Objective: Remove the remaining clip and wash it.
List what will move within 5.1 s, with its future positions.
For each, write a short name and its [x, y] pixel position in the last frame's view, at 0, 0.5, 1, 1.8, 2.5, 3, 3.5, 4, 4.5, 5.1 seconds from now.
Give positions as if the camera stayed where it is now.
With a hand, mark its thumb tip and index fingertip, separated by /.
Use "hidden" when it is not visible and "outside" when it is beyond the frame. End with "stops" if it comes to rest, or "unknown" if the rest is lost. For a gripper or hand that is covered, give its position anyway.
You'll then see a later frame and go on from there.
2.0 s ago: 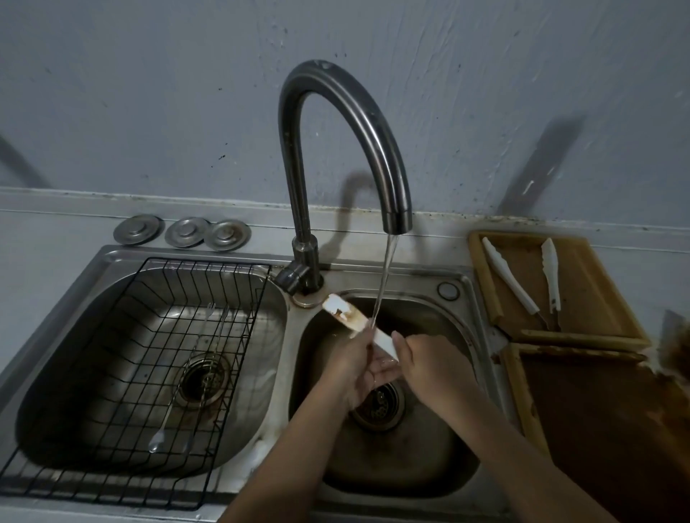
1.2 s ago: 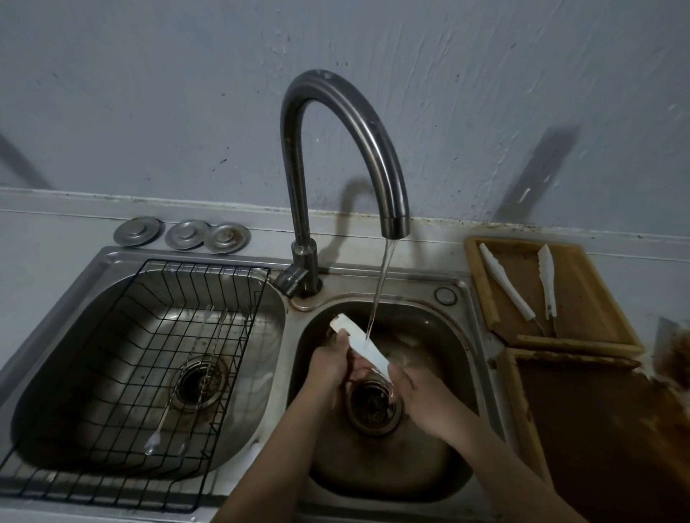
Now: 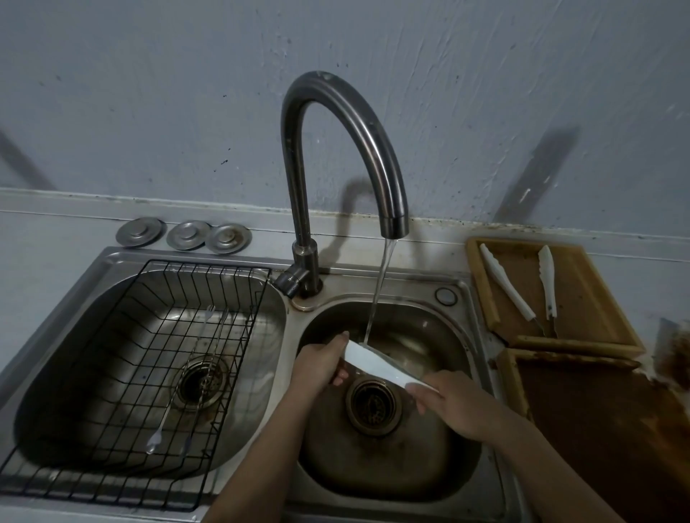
white kitchen tongs: [395, 373] [404, 390] [419, 361] [419, 349] [427, 344] [412, 338] [396, 342] [402, 353] [401, 362] [379, 335]
left hand: [345, 331]/[350, 360] [352, 335]/[361, 364] [349, 330]/[352, 323] [346, 318]/[355, 306] [380, 328]/[387, 320] [383, 333]/[369, 309] [380, 326]/[369, 327] [386, 335]/[392, 350] [363, 332]/[385, 362] [335, 315]/[346, 328]
right hand: [406, 377]/[422, 410] [412, 399]/[435, 415] [427, 379]/[437, 379] [416, 376]/[432, 318] [432, 362]/[446, 359] [412, 356]/[426, 353] [403, 346]/[417, 374] [418, 364]/[442, 389] [429, 364]/[443, 392] [384, 346]/[396, 298]

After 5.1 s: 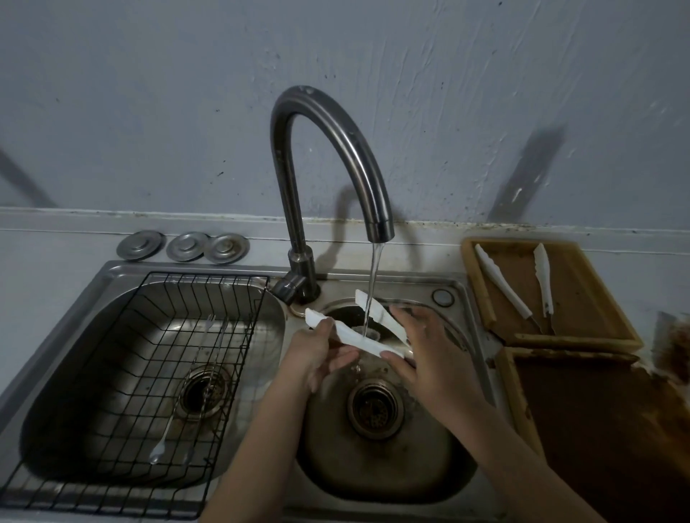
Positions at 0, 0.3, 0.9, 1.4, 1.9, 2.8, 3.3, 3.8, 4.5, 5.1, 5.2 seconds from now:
white kitchen tongs: [375, 339] [377, 334] [359, 319] [390, 348] [398, 355] [389, 340] [374, 341] [357, 341] [353, 332] [383, 325] [384, 395]
metal faucet lever: [285, 290] [285, 290] [285, 290] [285, 290] [285, 290] [285, 290] [285, 290] [285, 290] [282, 293] [284, 274] [284, 274]
left hand: [332, 320]/[343, 332] [352, 322]/[368, 335] [339, 321]/[339, 320] [362, 344]/[352, 321] [375, 362]/[367, 336] [391, 325]/[380, 294] [328, 315]/[334, 314] [350, 354]/[367, 338] [302, 305]/[285, 303] [281, 280]/[270, 275] [280, 283]/[268, 277]
right hand: [380, 349]/[390, 301] [381, 339]/[419, 312] [354, 319]/[388, 306] [403, 374]/[416, 355] [412, 379]/[421, 361] [396, 350]/[410, 349] [380, 324]/[390, 346] [341, 291]/[351, 303] [353, 322]/[356, 362] [374, 346]/[390, 327] [375, 391]/[389, 367]

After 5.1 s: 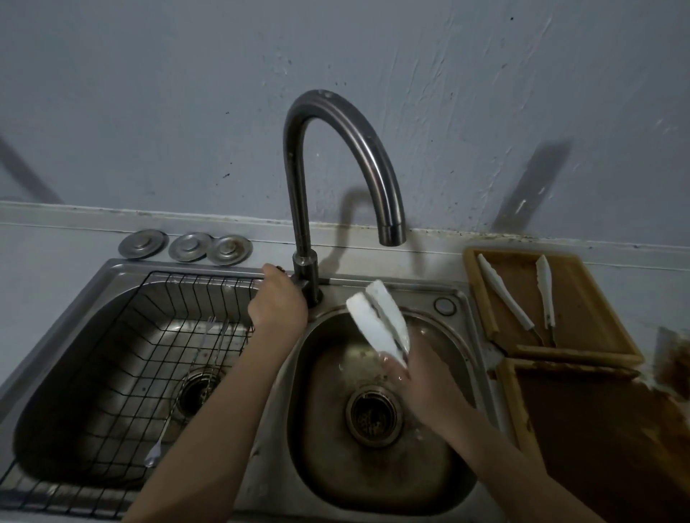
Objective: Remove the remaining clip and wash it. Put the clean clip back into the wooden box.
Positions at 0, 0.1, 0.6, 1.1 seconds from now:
white kitchen tongs: [386, 332] [384, 402] [359, 376] [439, 310]
left hand: [285, 283]/[273, 278] [283, 286]/[271, 279] [285, 283]/[271, 279] [318, 299]/[276, 283]
right hand: [377, 352]/[392, 334] [376, 398]/[389, 373] [357, 401]/[368, 360] [430, 334]/[440, 311]

